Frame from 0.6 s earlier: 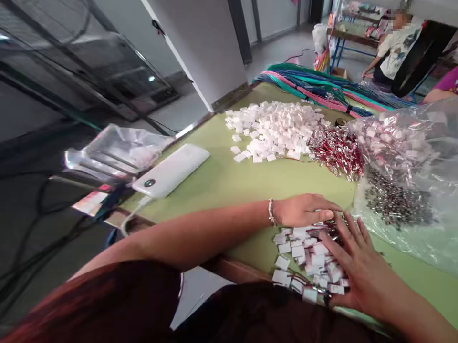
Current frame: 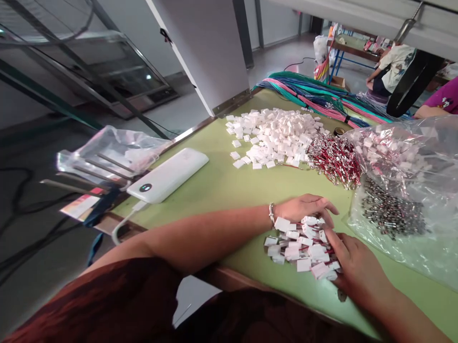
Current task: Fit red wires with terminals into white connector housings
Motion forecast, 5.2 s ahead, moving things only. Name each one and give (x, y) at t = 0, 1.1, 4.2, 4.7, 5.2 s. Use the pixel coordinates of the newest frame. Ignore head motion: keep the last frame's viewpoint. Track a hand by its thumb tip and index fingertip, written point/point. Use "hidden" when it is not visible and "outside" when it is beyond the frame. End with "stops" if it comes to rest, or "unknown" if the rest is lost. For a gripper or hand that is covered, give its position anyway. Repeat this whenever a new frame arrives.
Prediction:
large bunch of wired white connectors: (304, 248) (380, 226) hidden hidden hidden
clear bag of wired white connectors: (390, 155) (422, 165) (416, 149) (405, 158) (400, 154)
small bunch of wired white connectors: hidden (301, 246) (301, 246) (301, 246) (311, 254)
left hand: (330, 200)/(336, 218) (407, 143)/(402, 146) (425, 120)/(450, 114) (426, 142)/(448, 124) (314, 275)/(304, 239)
right hand: (332, 263)/(325, 226) (390, 254)/(370, 232) unknown

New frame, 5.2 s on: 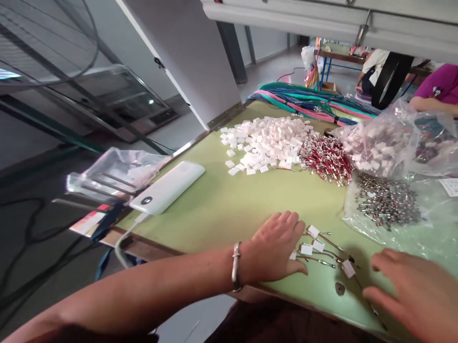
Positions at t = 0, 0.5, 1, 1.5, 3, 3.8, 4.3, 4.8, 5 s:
small bunch of wired white connectors: (304, 252) (321, 225) (308, 203) (316, 222) hidden hidden hidden hidden hidden
small bunch of wired white connectors: (348, 269) (334, 239) (362, 228) (341, 248) hidden hidden hidden hidden hidden
left hand: (309, 272)/(298, 238) (319, 230)/(315, 228) (306, 207)/(307, 216) (331, 204)/(331, 210) (327, 148)/(333, 149) (328, 173)/(340, 170) (332, 182)/(333, 183) (346, 181)/(347, 184) (353, 169)/(356, 172)
right hand: (370, 297)/(371, 291) (347, 246)/(345, 245) (352, 239)/(349, 243) (370, 271)/(354, 267) unknown

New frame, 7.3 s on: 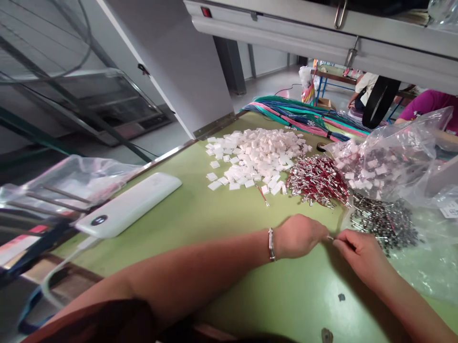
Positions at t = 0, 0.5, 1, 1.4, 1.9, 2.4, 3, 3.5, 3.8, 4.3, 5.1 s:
red wire with metal terminals: (329, 238) (307, 251) (291, 335) stops
red wire with metal terminals: (263, 196) (263, 196) (279, 208) (321, 205) (333, 223) (332, 242) (322, 262) (311, 268) stops
red wire with metal terminals: hidden hidden hidden hidden hidden hidden hidden hidden (327, 224) (328, 226) (332, 217)
left hand: (321, 236)/(320, 243) (310, 220)/(306, 223) (282, 205)/(276, 212) (323, 208)/(326, 214) (332, 224)/(332, 232) (320, 238)/(323, 243) (332, 250)/(313, 247) (327, 225)/(342, 222) (328, 225)/(324, 219) (323, 225)/(315, 229) (333, 219)/(332, 225)
right hand: (336, 241)/(339, 253) (328, 261)/(331, 276) (387, 226)/(384, 227) (358, 222)/(358, 227) (342, 227)/(341, 232) (335, 240)/(341, 254) (335, 194)/(337, 198) unknown

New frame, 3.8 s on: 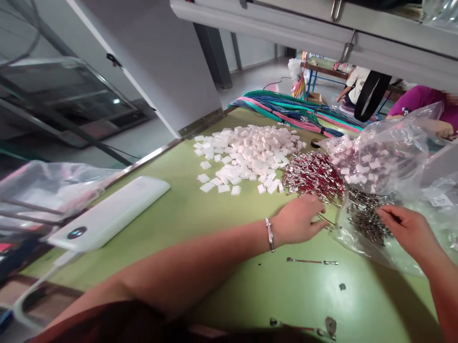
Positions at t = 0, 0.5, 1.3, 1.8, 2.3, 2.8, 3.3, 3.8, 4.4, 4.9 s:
red wire with metal terminals: (326, 219) (330, 221) (334, 212) (338, 223) (334, 242) (331, 255) (320, 253) stops
red wire with metal terminals: hidden hidden hidden hidden hidden hidden (328, 230) (329, 225) (335, 223) (335, 223)
left hand: (327, 219)/(322, 214) (322, 220)/(314, 224) (331, 214)/(330, 219) (336, 227)/(327, 239) (322, 239)/(318, 245) (338, 253)/(317, 250) (331, 225)/(326, 234) (326, 231)/(324, 230) (333, 225)/(325, 236) (331, 226)/(327, 236)
right hand: (377, 213)/(374, 215) (374, 222)/(368, 222) (358, 216)/(354, 218) (345, 228)/(336, 227) (337, 242)/(334, 253) (358, 213)/(356, 215) (356, 216)/(356, 220) (350, 215)/(349, 218) (342, 226)/(338, 228) (344, 227)/(339, 229)

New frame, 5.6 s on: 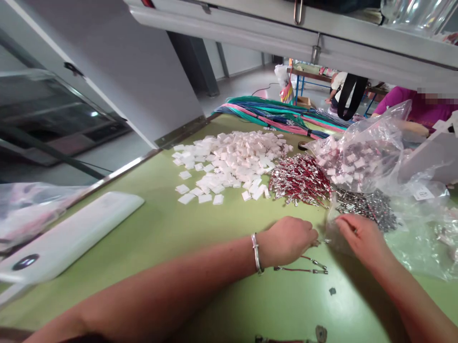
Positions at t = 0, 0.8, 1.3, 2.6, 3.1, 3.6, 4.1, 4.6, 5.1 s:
red wire with metal terminals: (316, 243) (294, 260) stops
red wire with metal terminals: hidden (315, 223) (319, 222) (320, 231) (317, 242) (309, 249) (292, 257) stops
red wire with metal terminals: hidden hidden hidden hidden hidden hidden hidden (306, 204) (317, 213)
left hand: (309, 244)/(305, 246) (315, 225)/(314, 238) (318, 226)/(317, 239) (317, 235)/(313, 247) (303, 247)/(304, 252) (324, 252)/(301, 253) (314, 221)/(308, 230) (298, 196)/(303, 203) (303, 222)/(318, 204)
right hand: (338, 223)/(336, 230) (350, 216)/(346, 218) (342, 217)/(338, 216) (326, 232)/(324, 239) (323, 242)/(326, 256) (332, 193)/(339, 193) (341, 188)/(343, 194) (334, 186)/(331, 186) (313, 212)/(309, 219)

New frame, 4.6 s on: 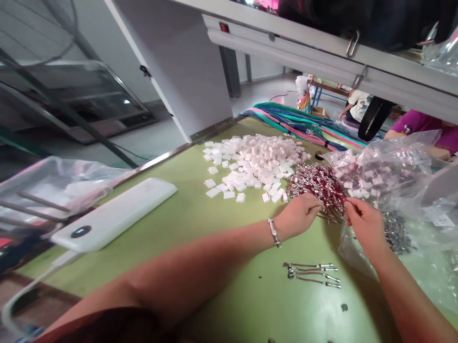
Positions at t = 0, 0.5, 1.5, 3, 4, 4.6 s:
red wire with metal terminals: (323, 214) (336, 225) (337, 233) (322, 246) (334, 249) (315, 258)
left hand: (317, 205)/(320, 212) (320, 231)/(336, 215) (336, 235)/(323, 244) (335, 221)/(334, 239) (321, 248)/(320, 254) (327, 238)/(312, 250)
right hand: (354, 200)/(349, 199) (332, 223)/(327, 229) (345, 243)/(341, 246) (329, 264)/(321, 261) (342, 250)/(338, 258) (357, 228)/(356, 233)

